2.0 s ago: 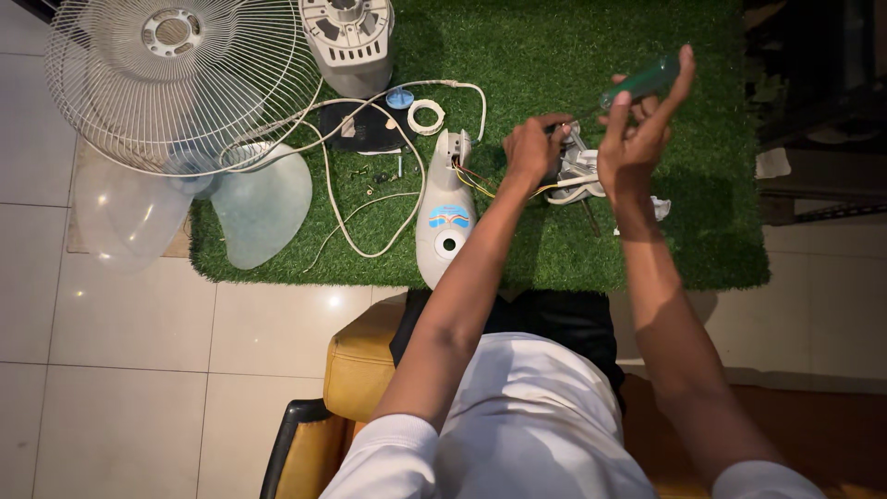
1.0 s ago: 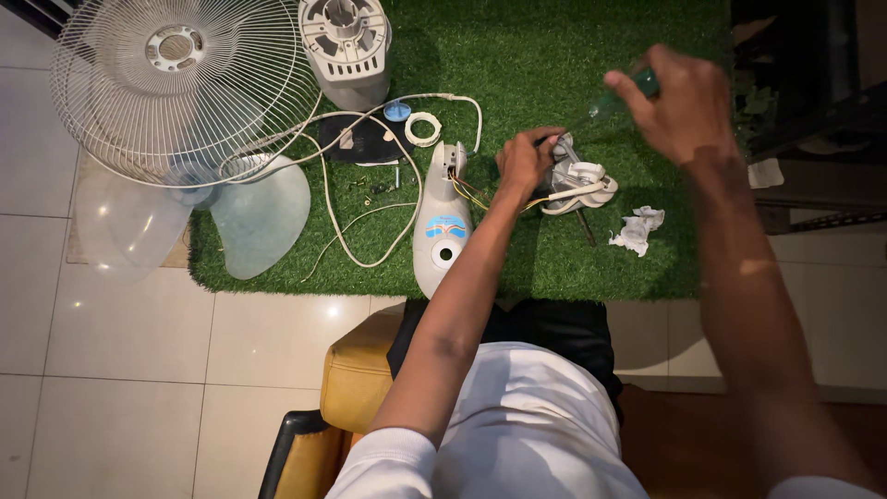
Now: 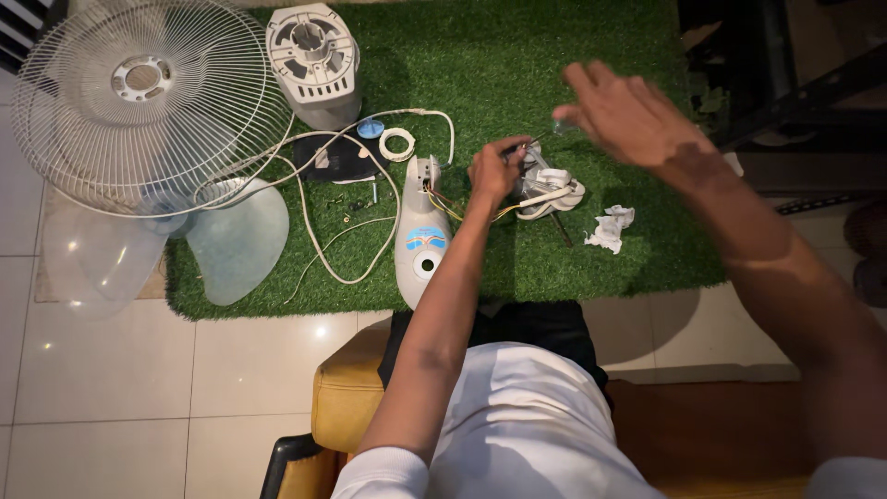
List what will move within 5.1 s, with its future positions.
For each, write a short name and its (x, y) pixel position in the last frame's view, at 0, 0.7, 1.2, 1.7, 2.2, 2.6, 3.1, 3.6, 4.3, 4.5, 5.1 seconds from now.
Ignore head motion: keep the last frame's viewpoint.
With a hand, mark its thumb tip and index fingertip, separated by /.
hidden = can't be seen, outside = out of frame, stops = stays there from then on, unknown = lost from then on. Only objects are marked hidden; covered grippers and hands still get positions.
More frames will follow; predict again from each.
green-handled screwdriver: (564, 125) (554, 126) (556, 125) (568, 123) (580, 120) (568, 123) (567, 118) (562, 123) (566, 132) (570, 131) (612, 127)
left hand: (523, 152)/(526, 138) (520, 156)/(518, 142) (518, 157)/(516, 144) (518, 158)/(516, 144) (520, 157)/(518, 144) (518, 157)/(517, 144) (518, 157)/(515, 145) (526, 174)/(523, 144) (525, 176)/(523, 149) (525, 175)/(523, 149) (519, 180)/(519, 149)
right hand: (567, 120)/(584, 86) (556, 120)/(569, 99) (554, 120)/(576, 91) (553, 118)/(567, 84) (572, 138)/(583, 100) (566, 129)/(587, 106) (565, 129)/(576, 94) (565, 138)/(576, 102) (561, 127)/(582, 106) (567, 129)/(587, 115) (626, 146)/(631, 131)

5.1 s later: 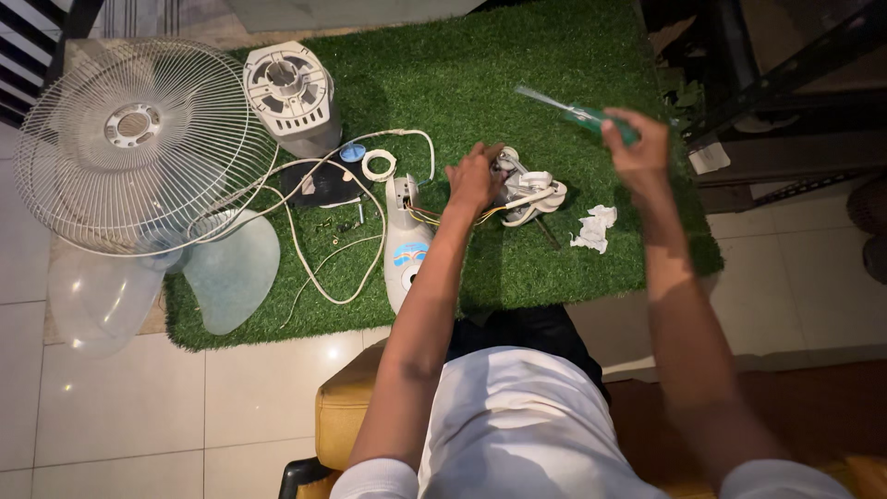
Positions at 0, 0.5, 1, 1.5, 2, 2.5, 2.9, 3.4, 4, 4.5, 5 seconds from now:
green-handled screwdriver: (579, 115) (552, 157) stops
left hand: (505, 177)/(502, 146) (504, 180)/(501, 144) (500, 184)/(500, 147) (504, 195)/(501, 151) (498, 200)/(506, 155) (503, 204)/(502, 153) (500, 205)/(500, 154) (494, 207)/(499, 155) (497, 207)/(492, 154) stops
right hand: (601, 132)/(605, 117) (548, 217)/(557, 177) (530, 211)/(551, 194) (523, 220)/(546, 202) (515, 213)/(535, 195) (519, 200)/(544, 203) (523, 190)/(545, 204) (518, 214)/(524, 196) (516, 192)/(538, 193) (524, 218)/(523, 198) (515, 193)/(536, 192)

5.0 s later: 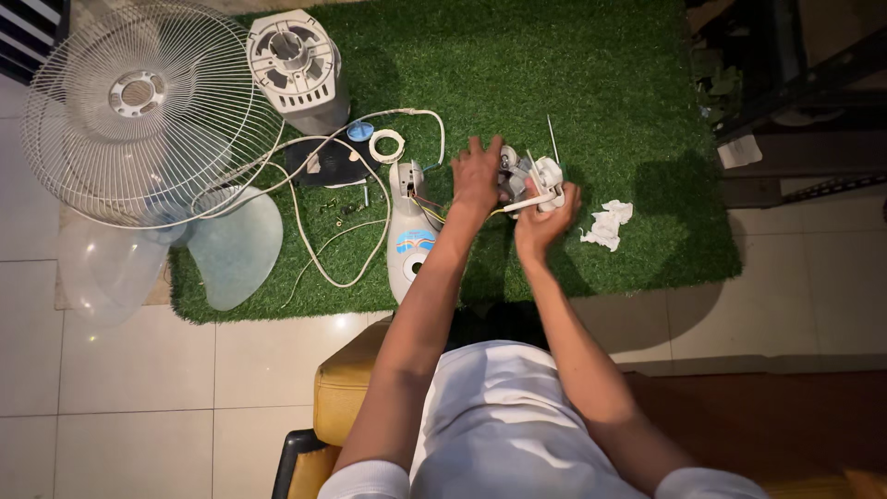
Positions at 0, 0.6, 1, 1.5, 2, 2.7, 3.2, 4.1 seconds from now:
metal fan motor with white bracket: (528, 182) (528, 184) (528, 190) (522, 194) (510, 201) (531, 200) (556, 200) (533, 198)
white fan neck housing with blue label: (410, 236) (410, 236) (410, 236) (410, 236) (416, 259) (417, 248) (449, 252) (449, 228)
left hand: (500, 198)/(498, 145) (501, 199)/(510, 150) (500, 199)/(506, 146) (436, 166)/(419, 108) (429, 223)/(401, 184) (442, 221)/(435, 155) (473, 220)/(455, 164) (426, 235)/(418, 219)
right hand: (526, 185)/(547, 185) (532, 204)/(539, 184) (524, 196)/(547, 187) (524, 204)/(548, 197) (528, 211)/(556, 184) (527, 187)/(540, 179) (530, 173)/(535, 161) (497, 217)/(507, 190)

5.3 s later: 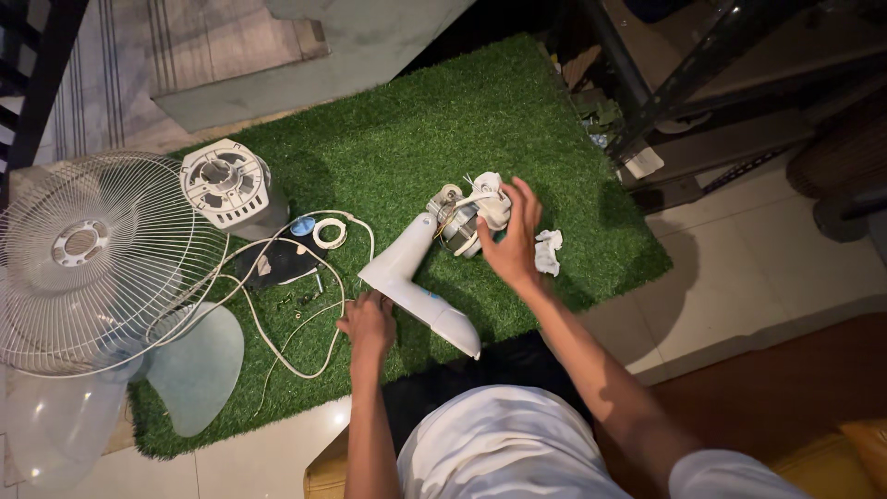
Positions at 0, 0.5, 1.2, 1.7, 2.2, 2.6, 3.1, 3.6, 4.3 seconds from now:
metal fan motor with white bracket: (468, 216) (428, 219) stops
white fan neck housing with blue label: (406, 277) (407, 283) (402, 276) (437, 247) (476, 244) (510, 258) (522, 250) (495, 242) (529, 243)
round blue knob: (302, 226) (302, 226) (302, 235) (310, 233) (313, 243) (310, 249) (316, 245) (321, 248) (323, 249)
left hand: (388, 301)/(385, 292) (398, 297)/(395, 290) (376, 318)/(378, 311) (381, 337)/(385, 333) (415, 373)/(421, 371) (423, 353)/(427, 340) (453, 348)/(454, 330) (440, 331)/(429, 309) (505, 308)/(493, 286)
right hand: (483, 220)/(505, 188) (421, 336)/(434, 280) (457, 320)/(435, 283) (479, 299)/(467, 262) (529, 294)/(511, 257) (539, 278)/(542, 256) (548, 264)/(548, 251) (531, 288)/(536, 265) (569, 274)/(576, 256)

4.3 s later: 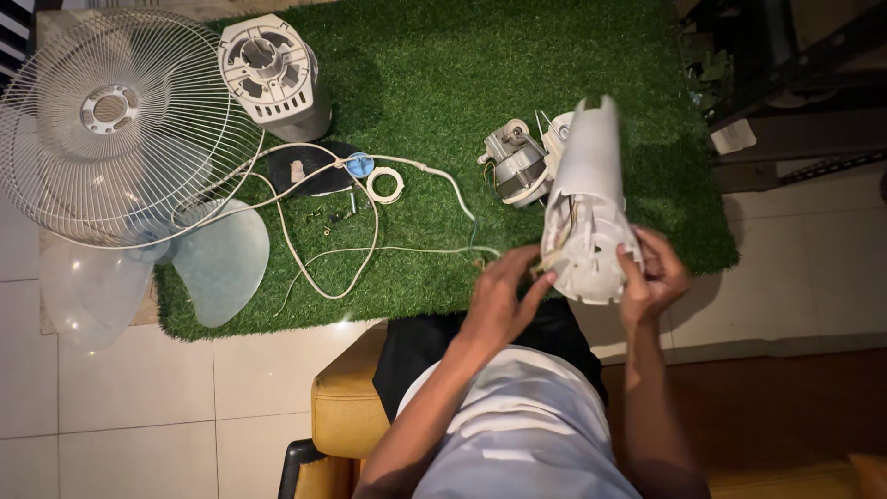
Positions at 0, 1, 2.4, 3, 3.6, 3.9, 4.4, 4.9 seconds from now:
metal fan motor with white bracket: (523, 162) (523, 162) (523, 154) (522, 173) (514, 184) (515, 183) (510, 196) (495, 205)
white fan neck housing with blue label: (589, 205) (648, 176) (681, 172) (690, 241) (639, 267) (649, 270) (664, 271) (650, 262)
round blue knob: (359, 165) (370, 186) (377, 187) (388, 211) stops
yellow switch with wires and pull string: hidden hidden (567, 269) (581, 315) (566, 336) (561, 343) (571, 332) (574, 329)
left hand: (552, 276)/(543, 248) (644, 257)/(633, 231) (593, 162)/(555, 121) (577, 218)/(552, 163) (499, 174)/(486, 158) (516, 175)/(496, 151) (501, 190)/(485, 172) (490, 201)/(478, 182)
right hand: (624, 249)/(638, 231) (639, 244)/(719, 188) (671, 199)/(755, 128) (682, 283)/(769, 222) (630, 315)/(711, 257) (633, 324)/(729, 268) (653, 322)/(744, 268) (649, 309)/(722, 237)

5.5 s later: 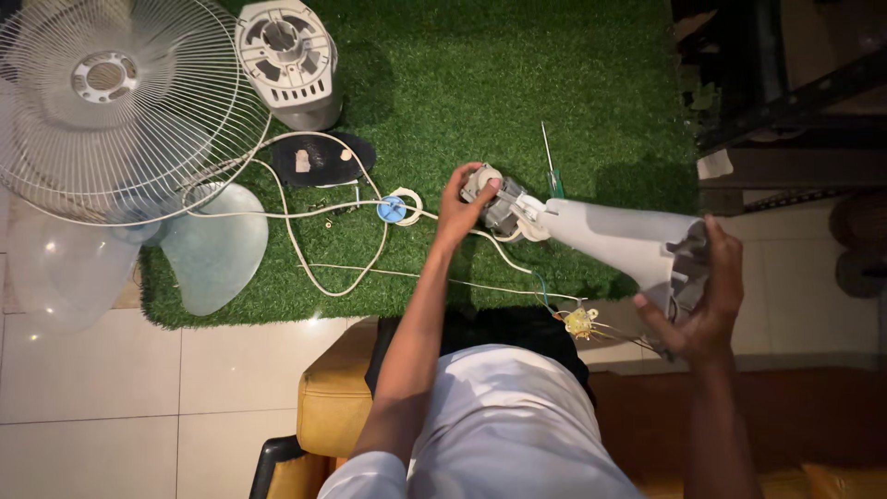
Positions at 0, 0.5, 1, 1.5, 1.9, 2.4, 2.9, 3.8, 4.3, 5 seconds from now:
metal fan motor with white bracket: (502, 205) (501, 196) (507, 189) (506, 187) (504, 186) (508, 185) (509, 179) (511, 167) (510, 168) (503, 167)
white fan neck housing with blue label: (642, 254) (626, 197) (629, 124) (624, 112) (623, 124) (604, 100) (612, 103) (641, 96) (648, 110) (638, 106)
yellow switch with wires and pull string: (578, 323) (581, 296) (587, 246) (591, 235) (586, 249) (592, 221) (591, 227) (615, 196) (610, 205) (607, 206)
left hand: (492, 183)/(480, 165) (492, 170)/(476, 160) (493, 160)/(474, 156) (494, 158)/(472, 155) (493, 158)/(470, 154) (496, 155)/(473, 153) (518, 163)/(525, 123) (576, 177)/(552, 118) (578, 173)/(559, 113) (576, 170)/(556, 115)
right hand: (640, 291)/(707, 217) (625, 235)/(670, 134) (631, 160)/(652, 50) (626, 140)/(647, 41) (620, 154)/(654, 65) (599, 126)/(614, 37) (615, 135)/(624, 43) (640, 102)/(654, 45) (645, 133)/(668, 55) (632, 118)/(662, 51)

